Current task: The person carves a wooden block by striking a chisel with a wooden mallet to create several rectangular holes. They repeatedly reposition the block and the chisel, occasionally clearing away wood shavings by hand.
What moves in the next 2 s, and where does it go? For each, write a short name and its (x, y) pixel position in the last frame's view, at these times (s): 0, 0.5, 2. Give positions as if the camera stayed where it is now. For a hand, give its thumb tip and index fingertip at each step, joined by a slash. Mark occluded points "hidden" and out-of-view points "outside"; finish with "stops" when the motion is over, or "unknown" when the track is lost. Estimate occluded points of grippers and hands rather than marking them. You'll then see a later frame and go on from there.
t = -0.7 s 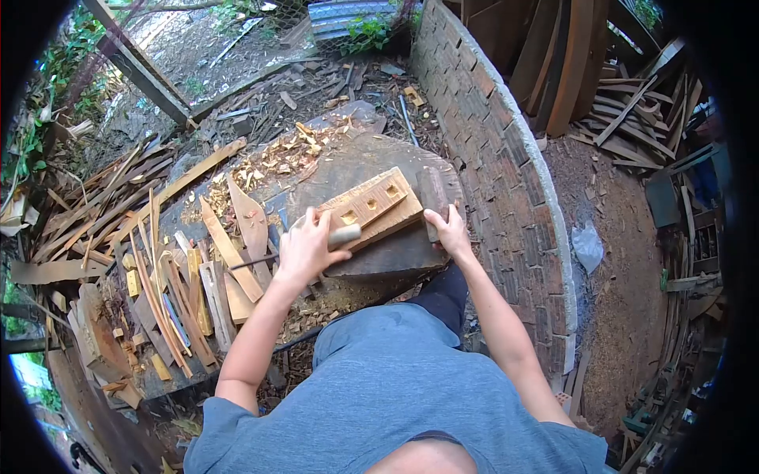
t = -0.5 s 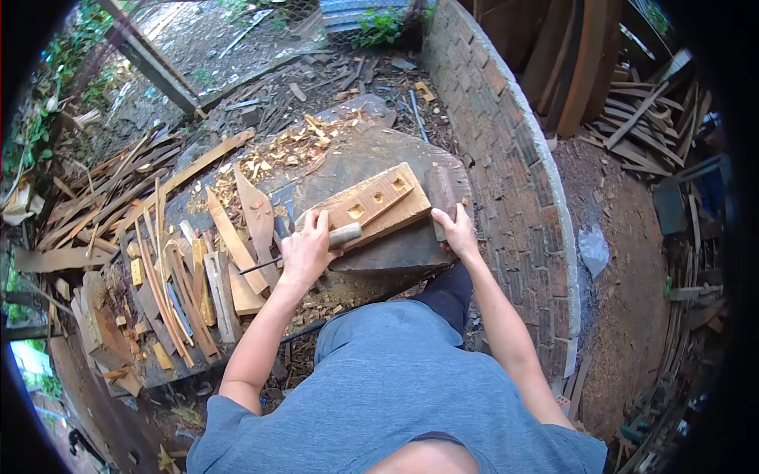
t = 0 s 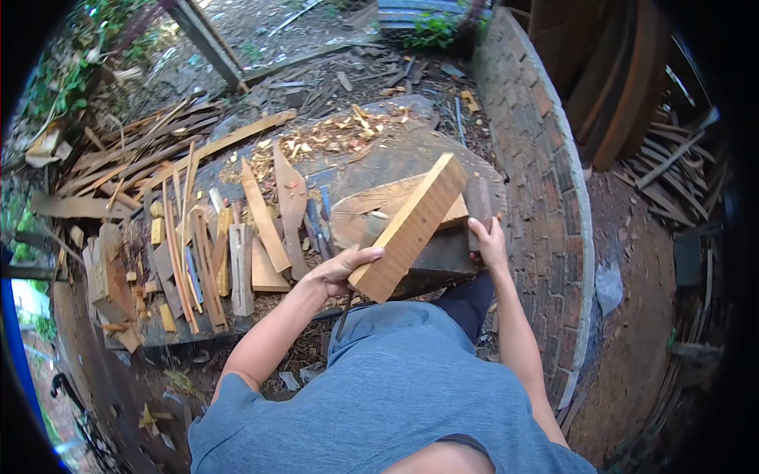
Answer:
chisel with wooden handle: (357, 270) (344, 233) (349, 169)
left hand: (383, 254)/(391, 253) (380, 247)/(368, 215) (168, 463)/(87, 426)

